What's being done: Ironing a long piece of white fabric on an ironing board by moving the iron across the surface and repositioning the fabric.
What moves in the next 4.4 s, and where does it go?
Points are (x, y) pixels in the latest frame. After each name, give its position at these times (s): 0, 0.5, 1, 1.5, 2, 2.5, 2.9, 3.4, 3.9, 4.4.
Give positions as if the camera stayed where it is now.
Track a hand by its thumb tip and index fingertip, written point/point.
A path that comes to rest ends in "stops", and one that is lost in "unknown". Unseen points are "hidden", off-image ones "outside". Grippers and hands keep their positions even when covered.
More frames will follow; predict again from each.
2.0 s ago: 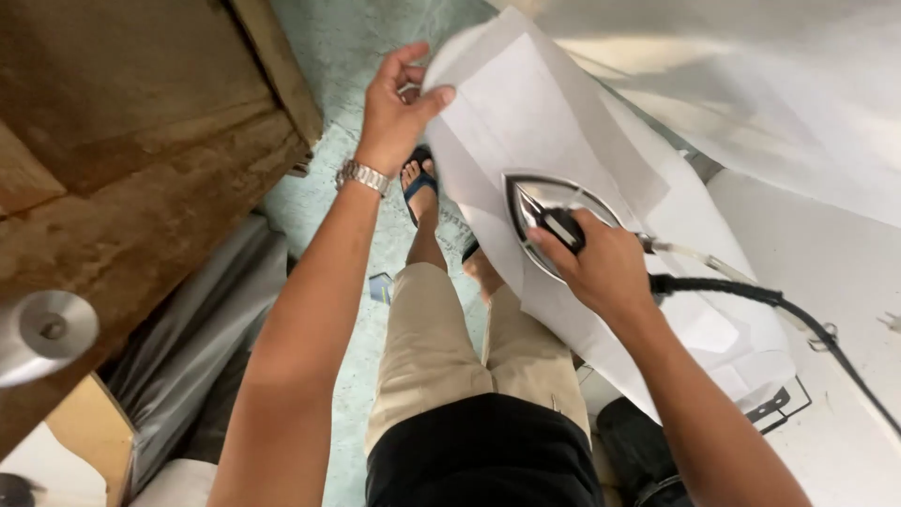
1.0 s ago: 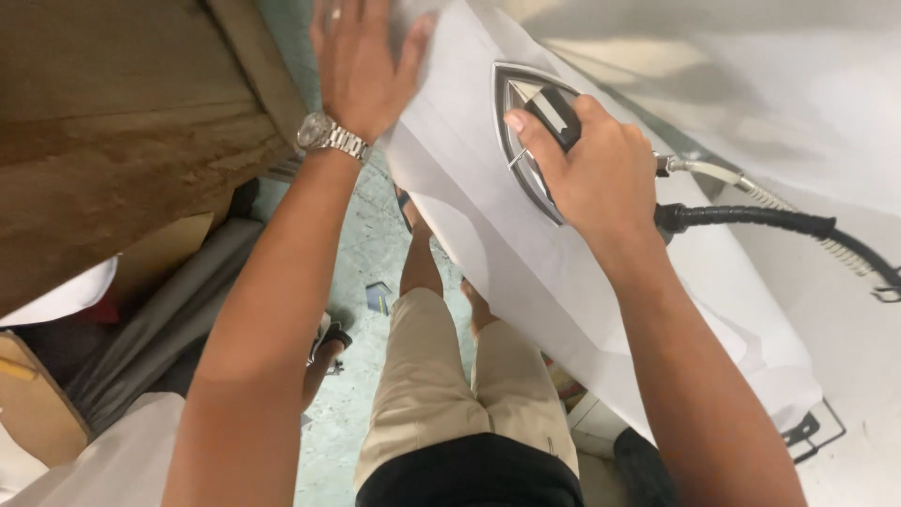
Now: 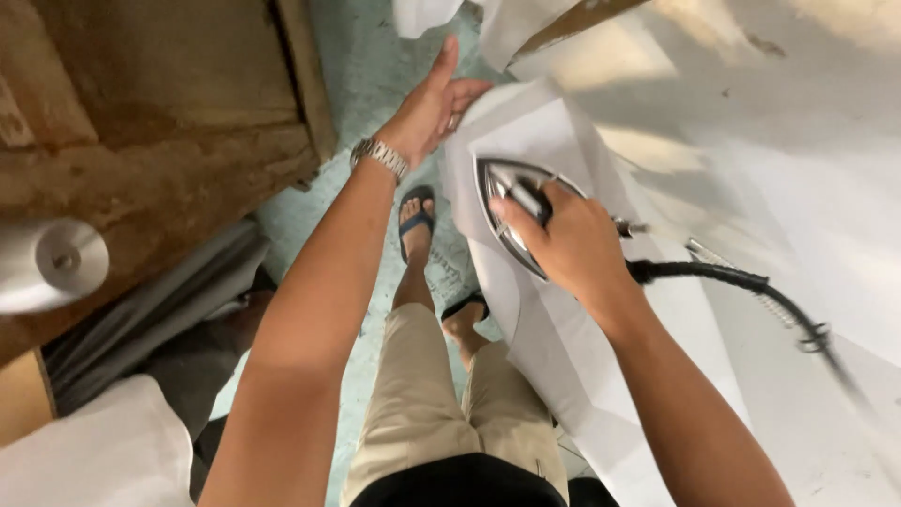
steam iron with black handle: (542, 221) (570, 224) (624, 363) (633, 308) (636, 296) (646, 399) (613, 357) (617, 273) (644, 311) (661, 366)
left hand: (442, 46)/(499, 88) (428, 102)/(427, 67) (508, 211)/(504, 167) (552, 181)/(566, 127) (557, 189)/(566, 138) (489, 317)/(467, 272) (537, 218)/(557, 180) (519, 170)/(540, 119) (528, 181)/(527, 120) (538, 183)/(525, 114)
right hand: (499, 199)/(524, 191) (521, 191)/(547, 187) (586, 360)/(610, 350) (594, 283)/(610, 302) (605, 273)/(617, 290) (624, 384)/(633, 382) (580, 347)/(599, 341) (594, 246)/(608, 273) (613, 296)/(630, 304) (633, 349)/(644, 355)

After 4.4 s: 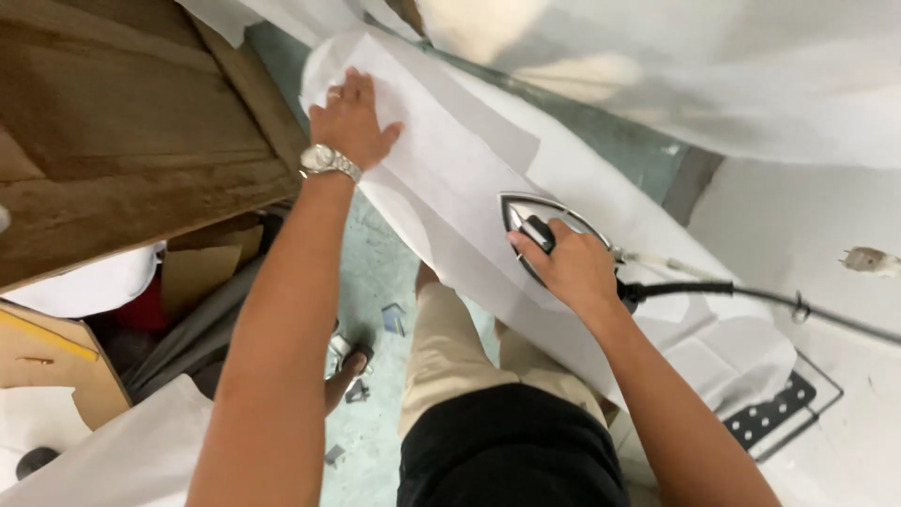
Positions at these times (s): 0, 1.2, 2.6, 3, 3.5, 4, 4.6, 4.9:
steam iron with black handle: (556, 244) (402, 97) (473, 189) (471, 188) (474, 195) (371, 126) (524, 236) (540, 253)
left hand: (399, 119)/(363, 66) (298, 50)/(326, 67) (365, 209)/(358, 205) (363, 132)/(356, 102) (318, 178)/(304, 160) (297, 222)/(293, 217) (408, 160)/(396, 121) (393, 151)/(379, 114)
right hand: (510, 232)/(548, 242) (344, 53)/(410, 73) (425, 176)/(469, 190) (426, 184)/(469, 190) (433, 185)/(472, 185) (305, 109)/(359, 130) (490, 238)/(524, 228) (499, 243)/(545, 242)

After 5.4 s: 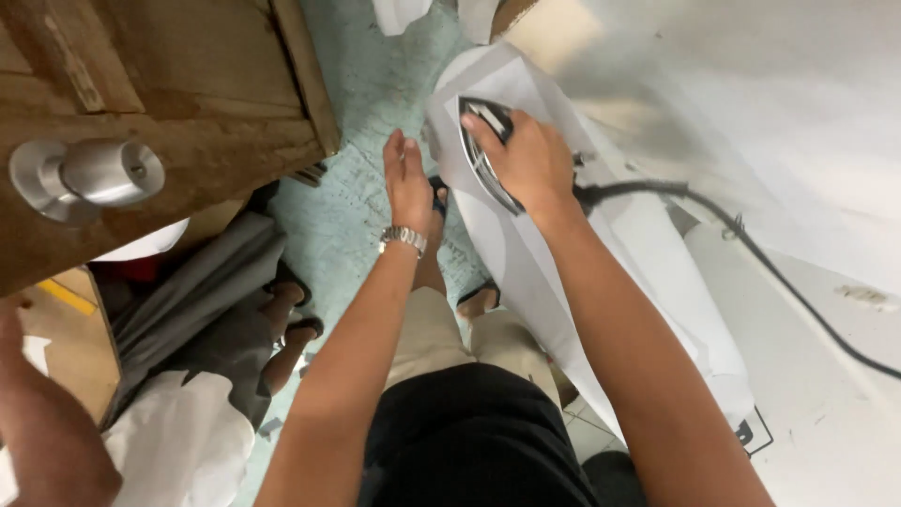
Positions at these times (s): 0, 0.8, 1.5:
steam iron with black handle: (507, 155) (631, 357) (698, 462)
long white fabric piece: (563, 275) (563, 275) (617, 294)
left hand: (407, 138)/(392, 127) (390, 164)/(358, 105) (657, 435)/(675, 420)
right hand: (467, 121)/(507, 136) (642, 324)/(637, 337) (747, 456)/(715, 465)

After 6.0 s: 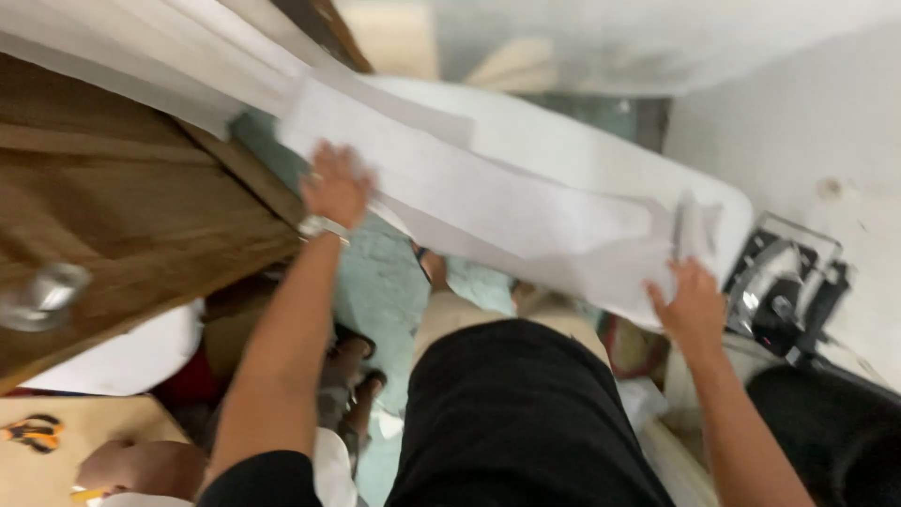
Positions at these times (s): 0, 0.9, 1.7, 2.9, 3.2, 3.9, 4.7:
steam iron with black handle: (786, 293) (804, 317) (384, 123) (303, 92) (299, 84) (423, 163) (439, 156)
long white fabric piece: (500, 204) (477, 201) (451, 183) (421, 177) (438, 180) (405, 148) (405, 148)
left hand: (374, 178)/(352, 148) (618, 302)/(620, 261) (330, 146)/(309, 152) (301, 133)/(310, 133) (317, 138)/(325, 142) (319, 91)/(291, 63) (324, 66)/(307, 50)
right hand: (652, 288)/(677, 266) (838, 286)/(836, 308) (347, 127)/(401, 131) (291, 79)/(333, 86) (277, 81)/(323, 77) (409, 172)/(446, 168) (418, 161)/(458, 166)

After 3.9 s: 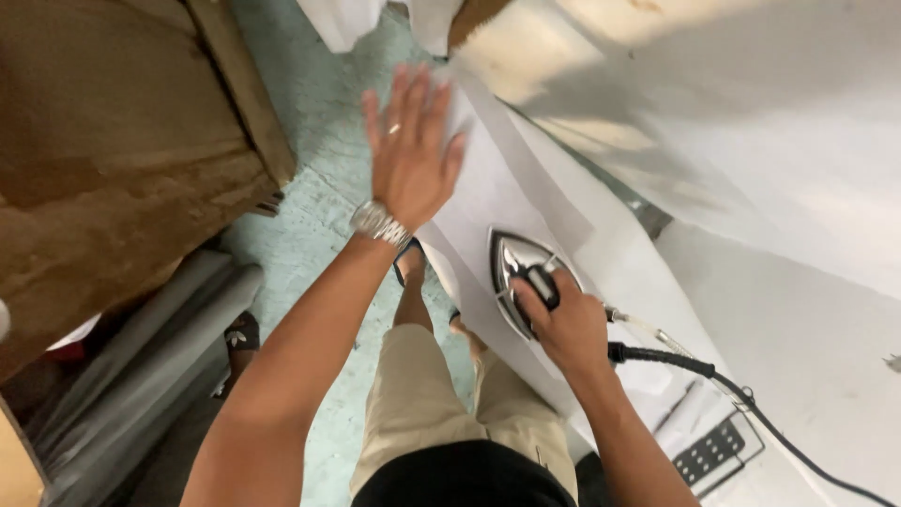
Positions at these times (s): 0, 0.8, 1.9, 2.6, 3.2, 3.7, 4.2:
steam iron with black handle: (542, 292) (562, 292) (581, 352) (618, 364) (680, 400) (663, 394) (681, 425)
long white fabric piece: (542, 275) (542, 275) (542, 287) (499, 258) (515, 276) stops
left hand: (459, 132)/(445, 79) (489, 116)/(463, 64) (488, 164)/(441, 128) (466, 122)/(414, 124) (590, 320)/(578, 269) (532, 420)/(566, 381) (501, 360)/(479, 323)
right hand: (516, 284)/(546, 289) (535, 283)/(557, 291) (531, 344)/(556, 331) (575, 355)/(602, 350) (636, 407)/(654, 396) (630, 397)/(640, 380) (646, 413)/(655, 392)

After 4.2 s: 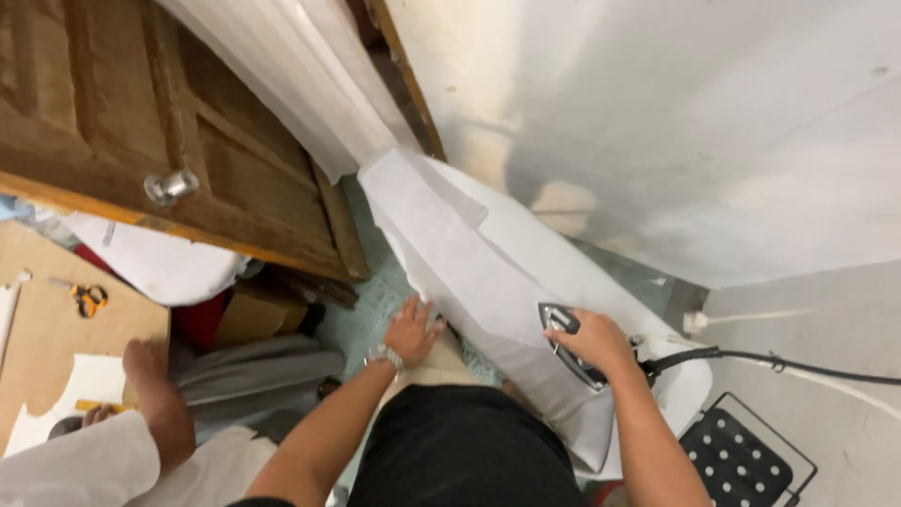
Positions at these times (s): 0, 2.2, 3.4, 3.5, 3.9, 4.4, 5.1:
steam iron with black handle: (584, 345) (534, 326) (592, 336) (581, 327) (514, 268) (447, 203) (436, 185)
long white fabric piece: (486, 296) (485, 303) (476, 289) (467, 283) (481, 285) (478, 274) (478, 274)
left hand: (444, 324)/(432, 300) (387, 229)/(369, 199) (428, 225)/(408, 172) (427, 223)/(404, 168) (427, 229)/(410, 177) (390, 175)/(381, 158) (367, 162)/(370, 157)
right hand: (545, 333)/(571, 332) (489, 342)/(519, 338) (557, 325)/(588, 334) (546, 322)/(581, 326) (478, 264)/(511, 274) (417, 198)/(452, 211) (406, 174)/(444, 189)

